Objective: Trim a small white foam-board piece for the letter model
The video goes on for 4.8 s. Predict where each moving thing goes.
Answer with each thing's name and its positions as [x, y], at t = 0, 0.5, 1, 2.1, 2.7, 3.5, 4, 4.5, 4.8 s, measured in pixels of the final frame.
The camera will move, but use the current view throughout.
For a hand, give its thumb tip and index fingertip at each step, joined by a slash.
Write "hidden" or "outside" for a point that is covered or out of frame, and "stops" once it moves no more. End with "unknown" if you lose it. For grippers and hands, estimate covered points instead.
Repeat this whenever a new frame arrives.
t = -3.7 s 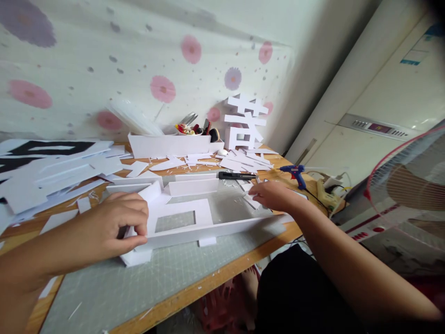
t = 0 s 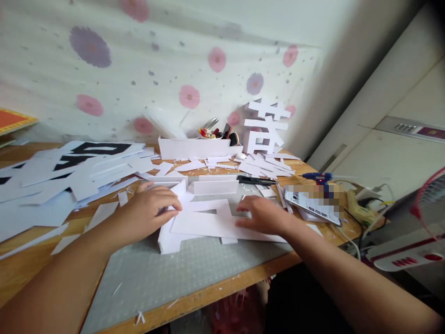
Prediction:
long white foam-board strip: [236, 228] [248, 231] [236, 248] stops
small white foam-board piece: [266, 191] [266, 191] [266, 194] [175, 242] [172, 247] stops
black utility knife: [256, 181] [256, 181] [256, 181] [256, 181] [256, 181] [256, 181] [252, 183] [281, 165] [269, 186]
left hand: [179, 210]/[179, 214] [184, 216]/[186, 211] [179, 208]/[182, 210] [172, 229]/[171, 235] [173, 240]/[170, 243] [173, 238]/[161, 245] [172, 239]/[165, 244] [171, 239]/[165, 245] [167, 236]/[164, 248]
right hand: [238, 220]/[238, 212] [236, 229]/[230, 220] [272, 195]/[264, 193] [181, 247]/[179, 250] [182, 247]/[177, 252] [259, 177]/[253, 175] [257, 189]/[252, 182] [266, 178]/[269, 166] [251, 195]/[252, 179]

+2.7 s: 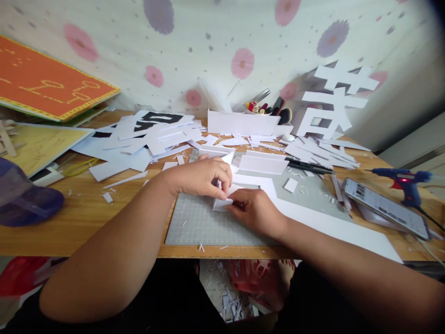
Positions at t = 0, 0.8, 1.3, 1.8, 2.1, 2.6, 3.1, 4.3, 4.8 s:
partly built white foam-board letter: [236, 173] [236, 173] [236, 173] [236, 173] [235, 171] [230, 154] [221, 167] stops
small white foam-board piece: [222, 204] [222, 203] [222, 204] [223, 204] [223, 203] [282, 174] [301, 191] [287, 179] [290, 180]
black utility knife: [309, 166] [309, 166] [301, 166] [382, 139] [376, 156] [367, 166] [309, 160] [348, 176] [322, 195]
left hand: [227, 198]/[223, 200] [226, 197]/[215, 199] [225, 197]/[218, 200] [224, 197]/[218, 200] [220, 194]/[218, 203] [280, 165]/[285, 174] [303, 196]/[292, 192] [298, 193]/[283, 167] [300, 196]/[286, 170]
right hand: [230, 207]/[226, 209] [314, 159]/[305, 156] [305, 173]/[299, 165] [343, 155]/[349, 141] [329, 168]/[332, 151] [334, 180]/[324, 165] [294, 188]/[292, 179] [315, 182]/[307, 173] [307, 195]/[306, 197]

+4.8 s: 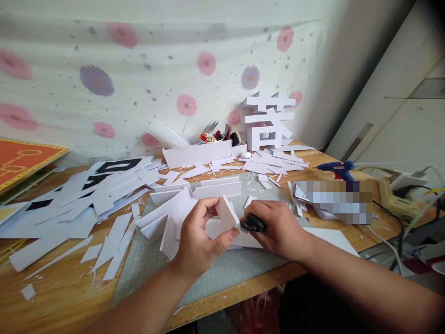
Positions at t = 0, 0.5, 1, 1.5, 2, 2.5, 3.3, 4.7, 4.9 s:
small white foam-board piece: [227, 213] [228, 214] [229, 217] [231, 219] [232, 222] [233, 223] [230, 220] [235, 215] [233, 217]
black utility knife: [253, 223] [253, 224] [252, 225] [251, 221] [249, 218] [248, 214] [261, 184] [249, 199] [249, 199]
blue hot glue gun: [339, 169] [339, 169] [339, 169] [339, 169] [339, 169] [339, 169] [339, 169] hidden [347, 175]
left hand: [235, 229]/[223, 204] [236, 230]/[224, 204] [237, 235]/[224, 207] [238, 237]/[225, 209] [238, 241]/[227, 213] [241, 241]/[229, 213] [236, 234]/[228, 209] [223, 207]/[226, 211] [222, 208]/[222, 209]
right hand: [248, 223]/[247, 225] [247, 222]/[247, 225] [245, 222]/[245, 224] [243, 219]/[243, 221] [240, 215]/[242, 218] [239, 212]/[241, 213] [254, 191]/[255, 183] unknown

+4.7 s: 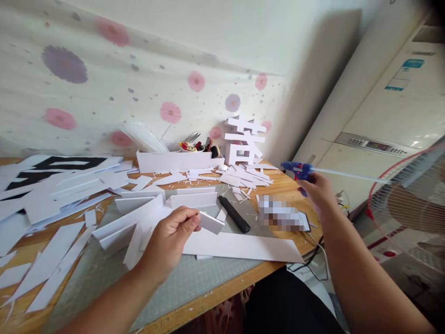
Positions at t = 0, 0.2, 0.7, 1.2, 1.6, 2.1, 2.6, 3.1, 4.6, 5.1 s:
small white foam-board piece: [211, 223] [209, 225] [209, 236] [209, 236] [207, 233] [202, 226] [201, 221] [200, 217] [200, 210] [209, 222]
blue hot glue gun: hidden [292, 194] [248, 222] [250, 222] [251, 223] [254, 226] [259, 224] [258, 224] [260, 224] [294, 200]
left hand: [200, 215]/[202, 219] [199, 216]/[199, 218] [201, 219]/[202, 222] [202, 220]/[204, 223] [200, 216]/[201, 219] [195, 211]/[193, 214] [196, 209]/[192, 212] [195, 209]/[191, 211] [192, 208]/[186, 209] [202, 214]/[196, 217]

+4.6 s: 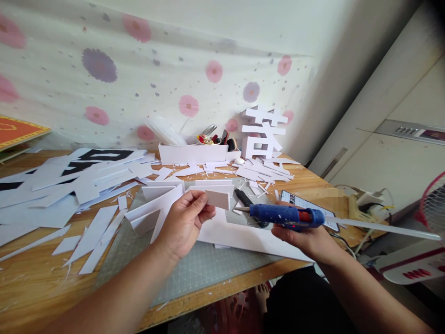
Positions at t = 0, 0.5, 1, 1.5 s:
small white foam-board piece: [218, 199] [227, 212] [221, 207] [218, 207]
blue hot glue gun: [287, 216] [322, 193] [334, 173] [320, 182]
left hand: [211, 197]/[204, 198] [221, 203]/[214, 206] [220, 201]/[211, 200] [216, 199]/[208, 197]
right hand: [271, 230]/[277, 227] [298, 204]/[301, 206] [326, 174]/[326, 175] [326, 183]/[327, 181]

